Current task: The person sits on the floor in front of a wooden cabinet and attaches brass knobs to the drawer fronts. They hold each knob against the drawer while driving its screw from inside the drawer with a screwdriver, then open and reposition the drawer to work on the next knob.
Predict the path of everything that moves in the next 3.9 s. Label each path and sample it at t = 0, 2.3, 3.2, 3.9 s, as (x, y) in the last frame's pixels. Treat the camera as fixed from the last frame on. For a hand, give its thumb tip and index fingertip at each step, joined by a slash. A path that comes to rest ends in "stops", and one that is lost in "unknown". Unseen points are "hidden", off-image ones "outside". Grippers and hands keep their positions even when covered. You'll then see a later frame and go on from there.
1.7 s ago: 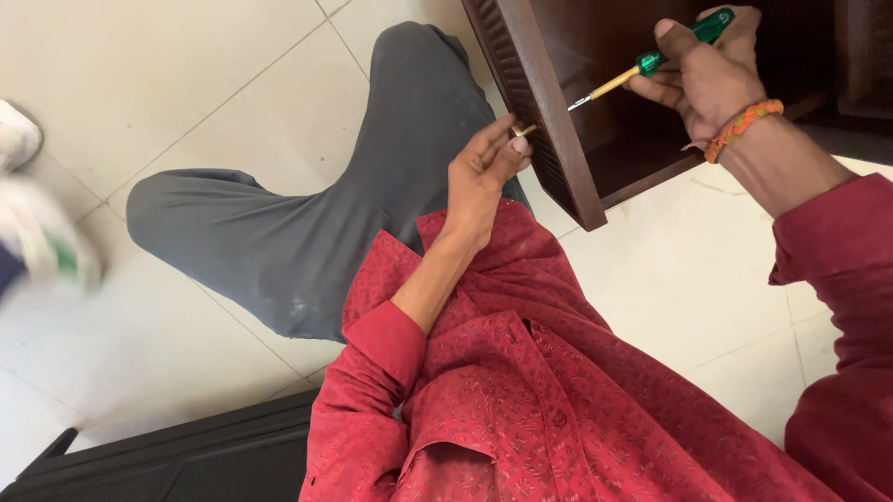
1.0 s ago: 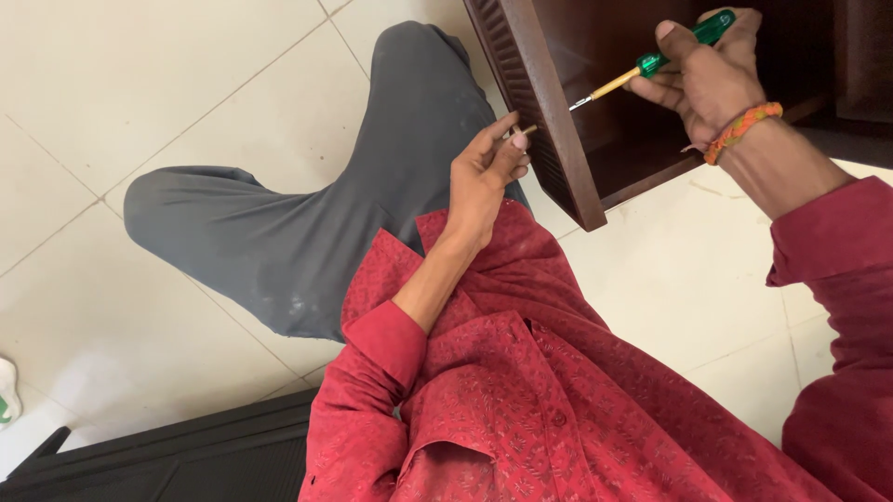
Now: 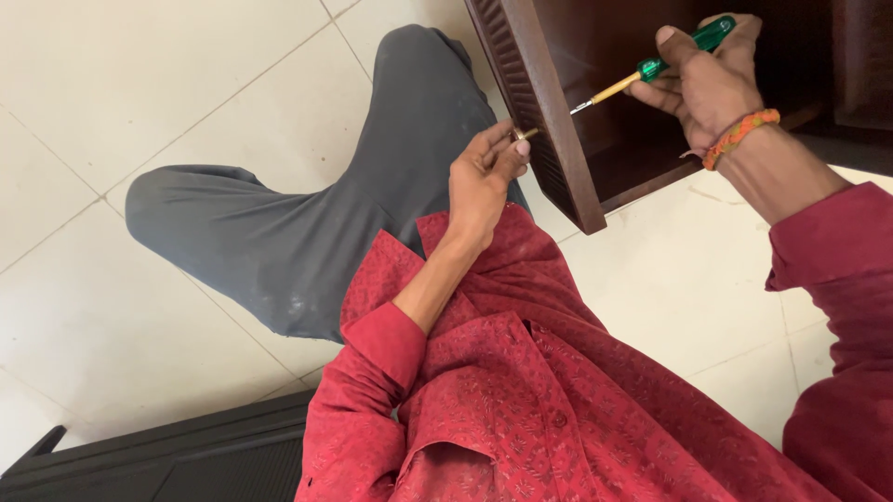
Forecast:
green and yellow screwdriver: (653, 67) (701, 32) (662, 94) (657, 93)
brass drawer knob: (522, 135) hidden (539, 158) (536, 164)
left hand: (520, 143)/(515, 121) (560, 114)/(568, 104) (539, 158)/(537, 159) (530, 158)/(534, 164)
right hand: (668, 36)/(707, 19) outside/(696, 3) (678, 64)/(714, 52) (676, 59)/(713, 47)

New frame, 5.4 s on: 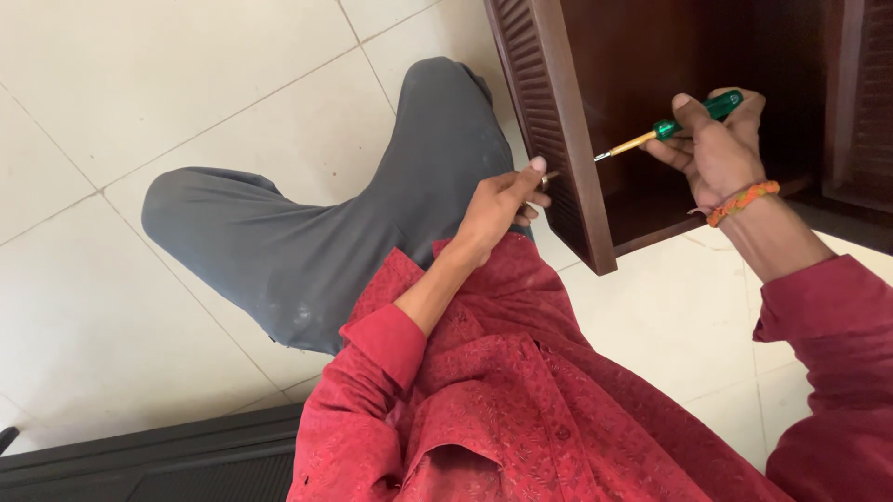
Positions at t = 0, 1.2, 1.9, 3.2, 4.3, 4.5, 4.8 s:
green and yellow screwdriver: (667, 128) (690, 145) (668, 146) (659, 159) (660, 165) stops
left hand: (547, 173)/(545, 178) (538, 191)/(550, 193) (542, 191)/(550, 188) (537, 200)/(546, 196) (525, 203)/(536, 200) stops
right hand: (682, 99)/(716, 93) (711, 120)/(742, 103) (698, 112)/(716, 115) (680, 137)/(677, 144) (663, 179)/(648, 183) (662, 180)/(645, 185) (656, 181)/(643, 184)

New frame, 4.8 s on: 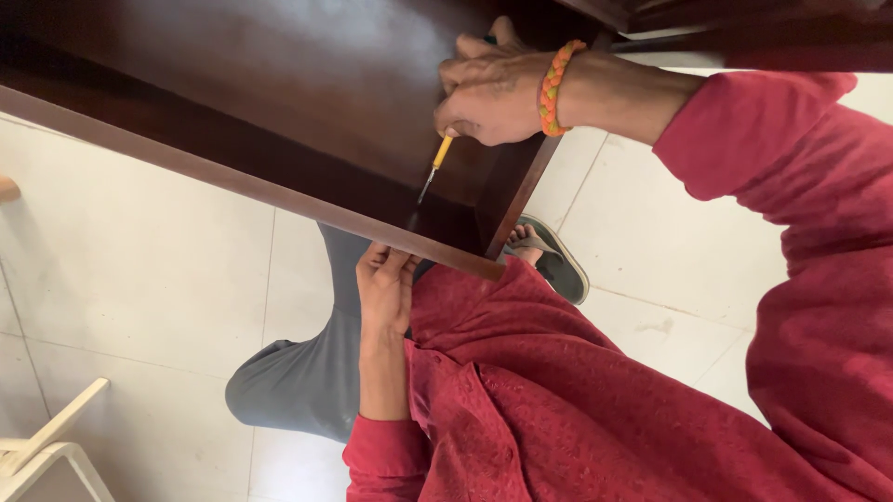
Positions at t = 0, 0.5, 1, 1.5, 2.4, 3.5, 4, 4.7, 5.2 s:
green and yellow screwdriver: (453, 123) (455, 128) (443, 126) (445, 125) (441, 128) (438, 125) (431, 123) (435, 116) (439, 117)
left hand: (405, 242)/(412, 233) (405, 241)/(412, 233) (401, 240)/(415, 236) (402, 240)/(414, 233) (395, 230)/(425, 224) (411, 239)/(413, 223) (400, 231)/(429, 228) (400, 234)/(400, 218) (407, 233)/(413, 219)
right hand: (460, 139)/(460, 146) (466, 139)/(464, 144) (446, 138)/(449, 140) (447, 145)/(448, 136) (439, 155)/(445, 118) (448, 142)/(443, 107) (440, 153)/(441, 107) (439, 143)/(447, 93) (439, 150)/(459, 95)

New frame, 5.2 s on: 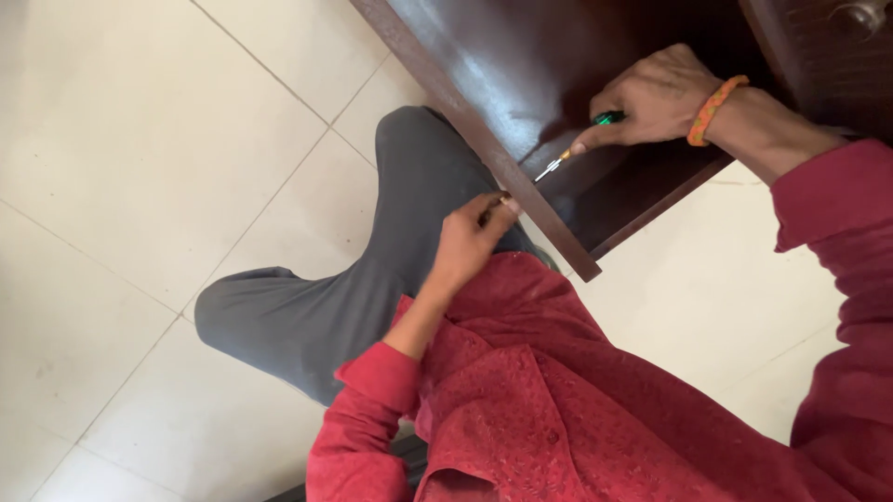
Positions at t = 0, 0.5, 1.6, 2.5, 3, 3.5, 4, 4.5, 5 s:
green and yellow screwdriver: (593, 131) (591, 126) (597, 124) (597, 122) (596, 123) (598, 125) (601, 130) (614, 121) (534, 37)
brass drawer knob: (501, 201) (511, 208) (508, 198) (503, 197) (505, 198) (508, 200) (510, 198) (511, 200) (511, 183)
left hand: (510, 201)/(507, 196) (510, 194)/(521, 210) (518, 209)/(498, 185) (517, 200)/(521, 206) (518, 206)/(509, 201) (520, 208)/(503, 192) (522, 206)/(505, 187) (526, 207)/(503, 185) (382, 169)/(378, 142)
right hand: (584, 154)/(611, 127) (587, 152)/(609, 119) (585, 150)/(611, 119) (584, 151)/(609, 119) (583, 152)/(616, 125) (585, 151)/(610, 123) (585, 152)/(616, 134) (597, 148)/(625, 111) (539, 62)/(527, 63)

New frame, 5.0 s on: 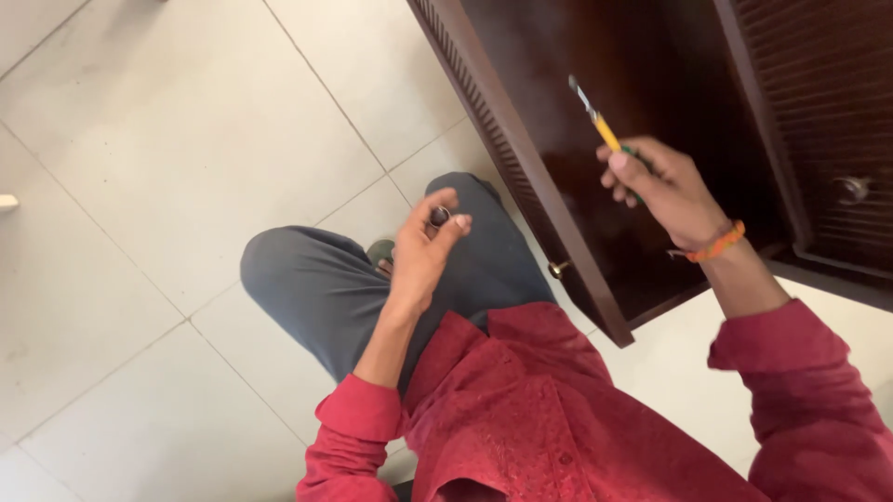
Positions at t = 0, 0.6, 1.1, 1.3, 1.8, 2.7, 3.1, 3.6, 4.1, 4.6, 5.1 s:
green and yellow screwdriver: (614, 144) (609, 21) outside outside outside outside outside outside outside outside outside
brass drawer knob: (440, 215) hidden hidden hidden hidden hidden hidden hidden (433, 5) (442, 9) (449, 9)
left hand: (459, 222)/(457, 199) (353, 139)/(365, 143) (413, 40)/(411, 35) (420, 12)/(428, 12) outside (446, 4)/(451, 4) (445, 6)/(449, 4) (436, 19)/(442, 16) (430, 1)/(440, 2) (428, 5)/(443, 4) (439, 7)/(449, 8)
right hand: (616, 162)/(602, 162) (605, 42)/(608, 18) outside outside outside outside outside outside outside outside outside

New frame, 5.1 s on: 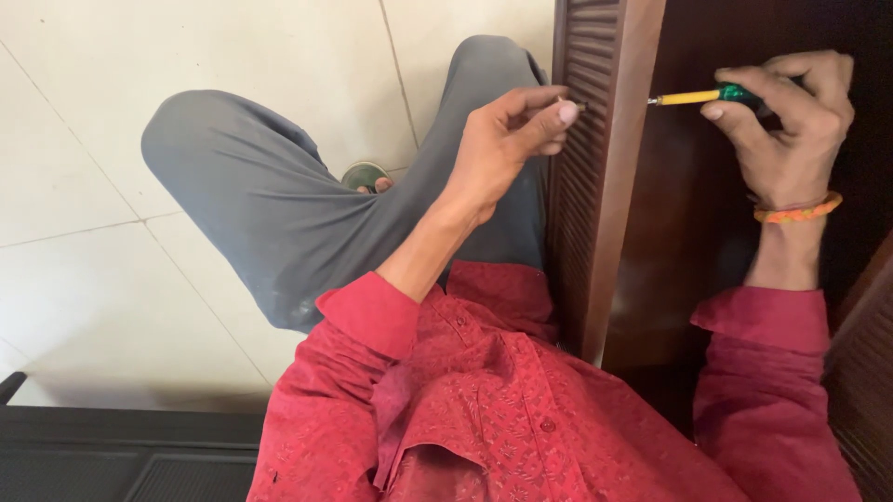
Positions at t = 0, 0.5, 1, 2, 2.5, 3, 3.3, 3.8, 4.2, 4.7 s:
green and yellow screwdriver: (726, 93) (722, 94) (729, 91) (726, 93) (717, 84) (725, 22) (723, 23) (724, 55) (734, 73) (735, 65)
brass drawer knob: (571, 106) (570, 110) (568, 108) (576, 107) (558, 101) (544, 75) (548, 78) (560, 87) (572, 97) (573, 95)
left hand: (564, 110)/(569, 95) (560, 110)/(565, 87) (572, 123)/(568, 81) (571, 118)/(570, 86) (553, 104)/(557, 81) (544, 86)/(542, 60) (546, 90)/(543, 61) (557, 98)/(556, 68) (571, 113)/(568, 75) (570, 111)/(568, 74)
right hand: (713, 127)/(730, 86) (709, 126)/(726, 90) (718, 125)/(735, 88) (714, 107)/(766, 80) (742, 75)/(800, 35) outside (789, 13)/outside (795, 52)/(817, 16) (811, 78)/(838, 44) (825, 53)/(841, 25)

